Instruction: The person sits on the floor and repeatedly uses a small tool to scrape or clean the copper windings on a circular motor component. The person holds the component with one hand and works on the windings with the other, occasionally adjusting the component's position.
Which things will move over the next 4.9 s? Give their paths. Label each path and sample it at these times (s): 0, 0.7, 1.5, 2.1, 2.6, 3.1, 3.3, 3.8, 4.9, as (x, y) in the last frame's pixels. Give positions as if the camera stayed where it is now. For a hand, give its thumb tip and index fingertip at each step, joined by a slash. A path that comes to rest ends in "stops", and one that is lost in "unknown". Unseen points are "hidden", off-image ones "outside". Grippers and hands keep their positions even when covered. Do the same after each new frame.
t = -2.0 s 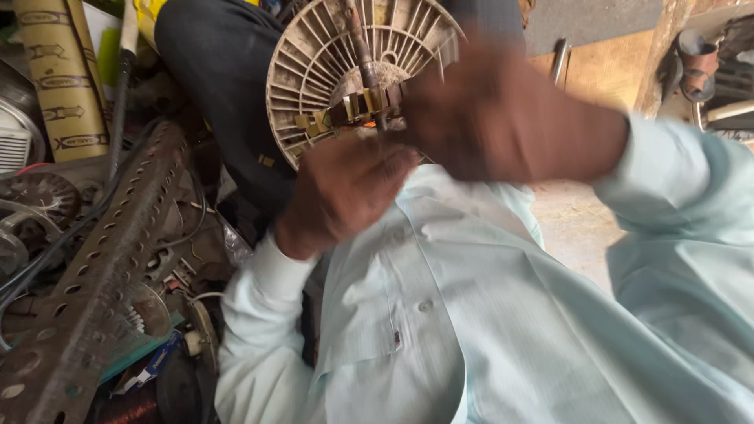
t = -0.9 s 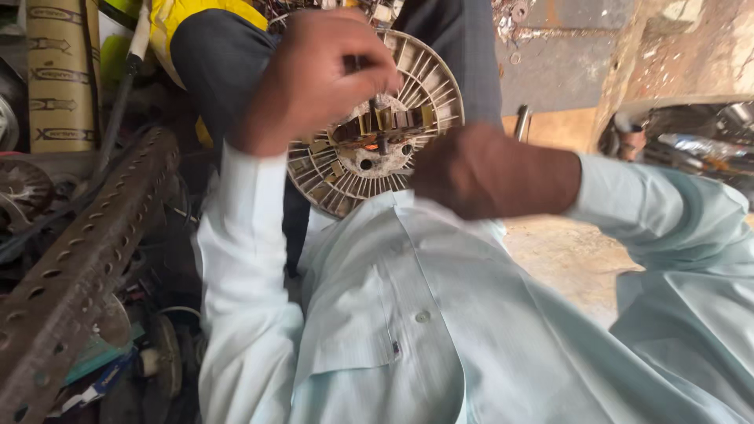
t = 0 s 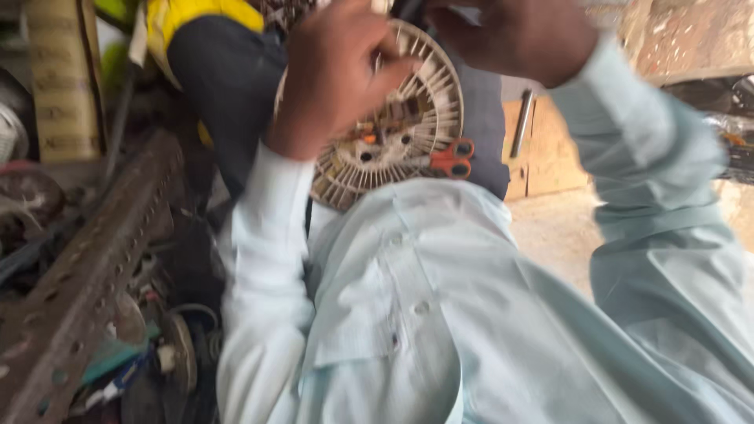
motor stator with copper windings and metal shaft: (384, 115) (380, 113) (402, 116) (394, 114) (401, 110) (392, 106) (386, 100) (385, 107) (396, 65)
left hand: (396, 77)/(376, 68) (391, 84)/(379, 75) (375, 101)/(360, 99) (393, 89)/(374, 88) (374, 111)/(360, 120) (388, 145)/(380, 136) (332, 114)/(321, 100) (375, 121)/(369, 111) (383, 88)/(375, 76)
right hand: (434, 47)/(423, 36) (435, 156)/(434, 152) (413, 31)/(412, 22) (406, 41)/(403, 33) (404, 47)/(396, 33) (398, 62)/(388, 53) (412, 26)/(407, 10) (391, 127)/(398, 106) (414, 76)/(413, 59)

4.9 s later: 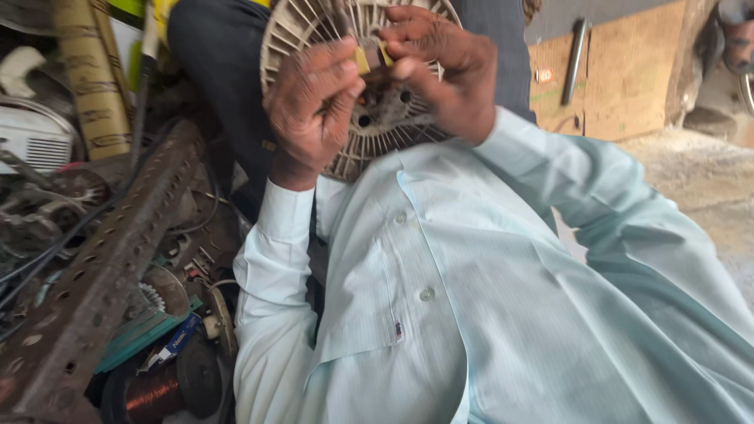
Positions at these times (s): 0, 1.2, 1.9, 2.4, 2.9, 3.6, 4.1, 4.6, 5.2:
motor stator with copper windings and metal shaft: (372, 55) (371, 121) (370, 108) (369, 106) (372, 102) (372, 102) (374, 100) stops
left hand: (362, 81)/(351, 70) (392, 67)/(370, 60) (398, 73)/(377, 57) (391, 55)/(373, 46) (381, 56)/(353, 52) (371, 51)/(360, 48) (383, 45)/(371, 35) (378, 53)/(366, 48) (382, 37)/(373, 29)
right hand: (394, 64)/(390, 47) (441, 53)/(436, 34) (430, 109)/(420, 102) (416, 74)/(413, 65) (423, 20)/(415, 11) (440, 165)/(442, 150) (454, 129)/(429, 126) (453, 141)/(437, 127) (450, 127)/(448, 113)

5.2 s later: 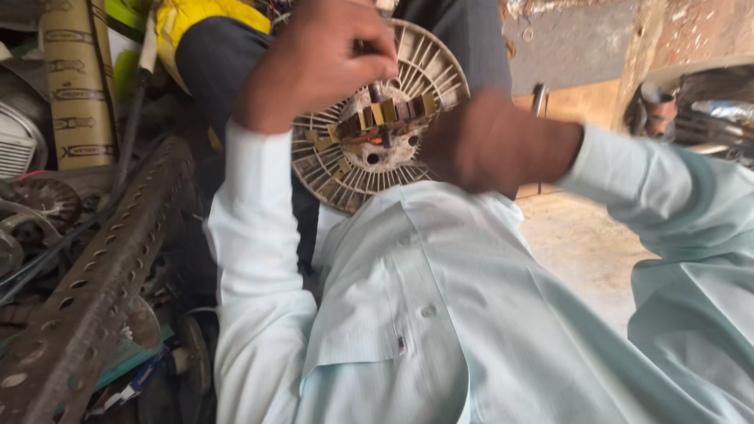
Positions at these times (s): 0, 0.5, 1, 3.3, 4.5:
left hand: (390, 54)/(382, 46) (393, 66)/(376, 52) (389, 70)/(368, 65) (404, 68)/(383, 59) (398, 86)/(388, 69)
right hand: (449, 144)/(447, 130) (437, 89)/(428, 72) (430, 24)/(418, 17) (424, 42)/(414, 41) (430, 102)/(425, 94)

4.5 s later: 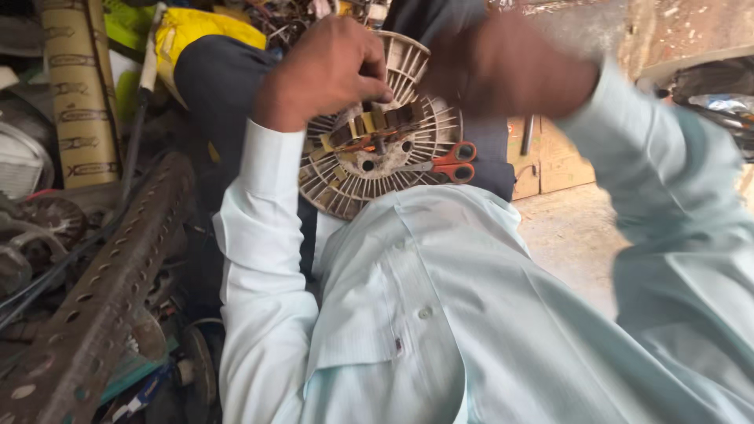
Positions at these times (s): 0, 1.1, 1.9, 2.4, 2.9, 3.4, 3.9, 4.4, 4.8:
motor stator with copper windings and metal shaft: (375, 124) (367, 125) (388, 119) (382, 122) (384, 136) (419, 72) (405, 91) (401, 106) (388, 114)
left hand: (396, 91)/(387, 75) (393, 87)/(376, 74) (385, 109)/(376, 108) (394, 103)/(385, 88) (372, 150)/(358, 131) (401, 89)/(400, 70) (394, 111)/(390, 102) (389, 122)/(386, 113) (375, 129)/(372, 122)
right hand: (428, 106)/(423, 98) (426, 62)/(420, 51) (422, 172)/(425, 165) (438, 186)/(435, 179) unknown

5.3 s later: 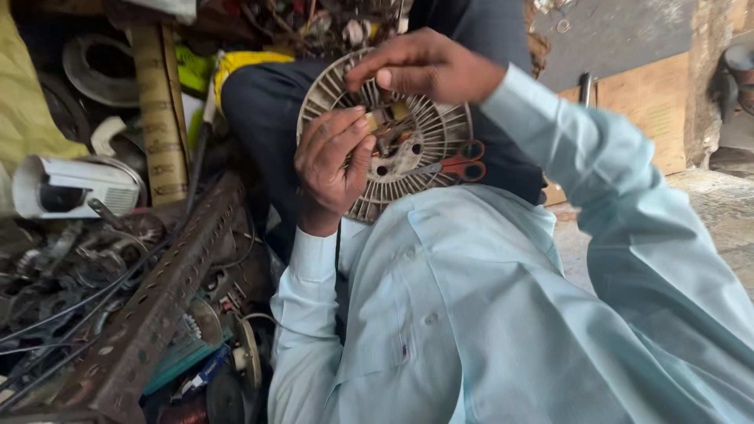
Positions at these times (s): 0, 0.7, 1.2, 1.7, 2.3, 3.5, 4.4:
motor stator with copper windings and metal shaft: (379, 119) (336, 167) (341, 172) (330, 183) (334, 185) (341, 176) (343, 168)
left hand: (370, 136)/(363, 126) (331, 160)/(327, 155) (355, 142)/(343, 138) (336, 149)/(319, 147) (347, 142)/(336, 138) (351, 156)/(340, 149) (326, 164)/(314, 163)
right hand: (382, 89)/(357, 83) (388, 215)/(383, 214) (396, 165)/(382, 164) unknown

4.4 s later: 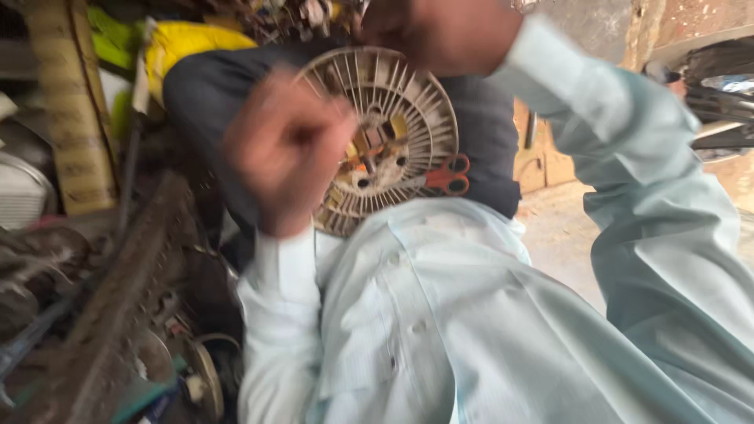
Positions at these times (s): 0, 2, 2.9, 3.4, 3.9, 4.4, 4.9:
motor stator with copper windings and metal shaft: (375, 135) (372, 144) (361, 145) (369, 138) (374, 136) (368, 142) (355, 145)
left hand: (351, 128)/(336, 125) (329, 144)/(316, 131) (372, 106)/(347, 100) (355, 124)/(335, 122) (351, 154)/(343, 147) (379, 164)/(365, 163) (376, 173)/(370, 168)
right hand: (379, 57)/(366, 52) (371, 111)/(352, 114) (397, 92)/(393, 80) (383, 60)/(376, 51) (372, 80)/(362, 70) (368, 99)/(357, 96) (391, 133)/(380, 127)

